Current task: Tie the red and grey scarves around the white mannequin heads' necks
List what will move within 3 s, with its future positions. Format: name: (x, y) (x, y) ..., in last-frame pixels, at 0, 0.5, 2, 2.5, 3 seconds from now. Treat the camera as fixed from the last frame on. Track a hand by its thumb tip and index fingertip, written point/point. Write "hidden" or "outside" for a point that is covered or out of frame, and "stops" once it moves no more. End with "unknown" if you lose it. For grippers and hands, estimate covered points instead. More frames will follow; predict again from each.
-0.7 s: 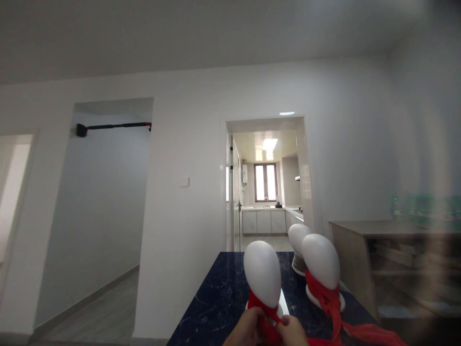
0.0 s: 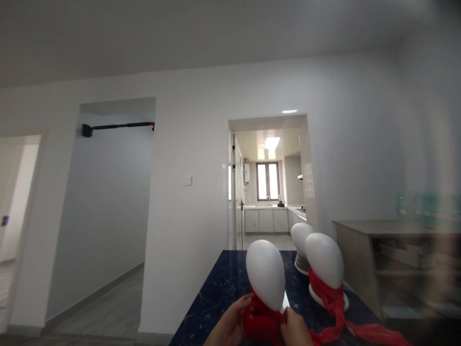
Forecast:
white mannequin head: (266, 275) (266, 275) (266, 275) (266, 275) (252, 285)
red scarf: (262, 321) (256, 314) (251, 327) (257, 331) (256, 323)
left hand: (252, 299)/(256, 295) (238, 290)/(243, 285) (242, 344)/(245, 342) unknown
right hand: (287, 324)/(281, 320) (287, 326)/(280, 323) (273, 317)/(277, 330) (261, 333)/(258, 332) (254, 345)/(258, 324)

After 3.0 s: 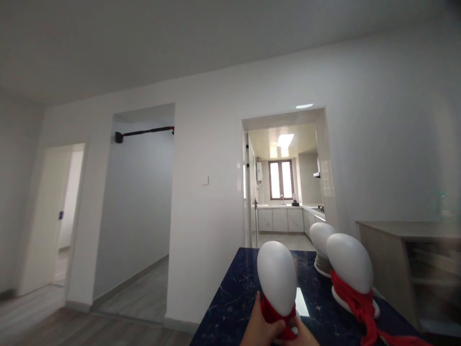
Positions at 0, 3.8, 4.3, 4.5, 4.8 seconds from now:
white mannequin head: (277, 279) (409, 316) stops
red scarf: (278, 318) (380, 336) stops
left hand: (282, 325)/(264, 288) (314, 330)/(314, 307) (311, 338)/(312, 325) (311, 342)/(312, 325) (310, 337)/(312, 326)
right hand: (277, 339)/(279, 320) (310, 334)/(305, 327) unknown

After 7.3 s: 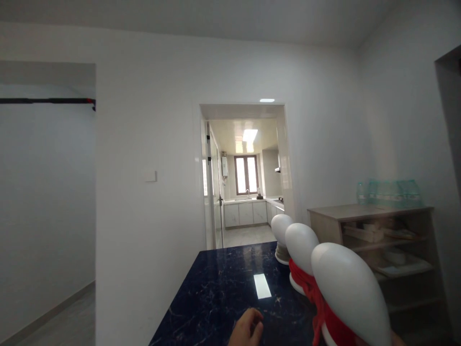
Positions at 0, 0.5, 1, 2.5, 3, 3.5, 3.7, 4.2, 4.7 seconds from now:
white mannequin head: (349, 294) (306, 253) (262, 212) (250, 268) stops
red scarf: (333, 326) (296, 292) (266, 264) (250, 314) (251, 315) (241, 313) (243, 312) (234, 314) (235, 308)
left hand: (260, 324)/(263, 322) (267, 330)/(267, 323) (214, 289)/(220, 287) (251, 302)/(251, 309) (251, 304)/(251, 306) (235, 298)/(234, 296) (239, 306)/(237, 293) (212, 314)/(215, 305) (204, 286)/(205, 287)

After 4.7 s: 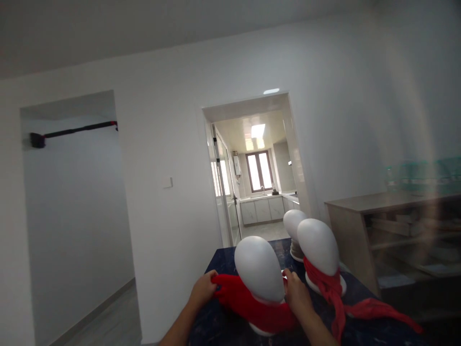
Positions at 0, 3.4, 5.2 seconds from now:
white mannequin head: (259, 272) (211, 257) (211, 254)
red scarf: (249, 306) (248, 310) (266, 294)
left hand: (218, 283)/(219, 284) (213, 273)/(210, 265) (257, 249)/(261, 250)
right hand: (286, 279)/(282, 279) (269, 293)/(264, 295) (274, 255)/(268, 247)

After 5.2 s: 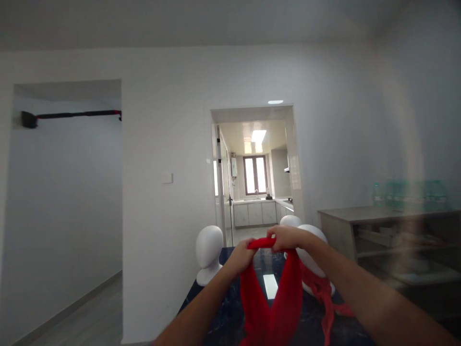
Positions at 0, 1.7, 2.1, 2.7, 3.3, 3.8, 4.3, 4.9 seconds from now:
red scarf: (268, 288) hidden (238, 280) (233, 288) stops
white mannequin head: (314, 248) (314, 248) (314, 248) (314, 248) (308, 255) (271, 268) stops
sheer red scarf: (323, 292) (323, 292) (323, 292) (323, 292) (315, 287) (272, 307) (270, 308) (255, 288)
right hand: (276, 254)/(270, 247) (267, 296)/(264, 302) (266, 296)/(264, 304) (322, 276)/(325, 280) (317, 285)/(315, 283) (275, 304)/(274, 307) (282, 298)/(280, 301) (313, 290)/(313, 286)

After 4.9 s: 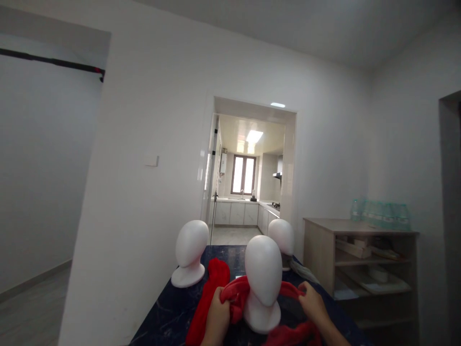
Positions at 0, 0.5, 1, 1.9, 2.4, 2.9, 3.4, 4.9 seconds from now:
white mannequin head: (263, 276) (263, 275) (317, 263) (322, 269) (325, 267) (333, 271) (328, 270) (228, 276)
sheer red scarf: (239, 293) (241, 296) (246, 272) (235, 257) (219, 270) (226, 238) (221, 246) hidden
left hand: (231, 296)/(231, 295) (236, 313)/(242, 290) (234, 255)/(233, 248) (245, 196)/(244, 197) (221, 207)/(225, 204) (214, 151)/(215, 154) (221, 184)/(228, 181) (224, 305)/(210, 293)
right hand: (299, 297)/(298, 293) (257, 307)/(263, 284) (300, 280)/(304, 275) (303, 284)/(312, 278) (305, 283)/(314, 277) (312, 282)/(319, 277) (308, 284)/(318, 279) (219, 341)/(225, 287)

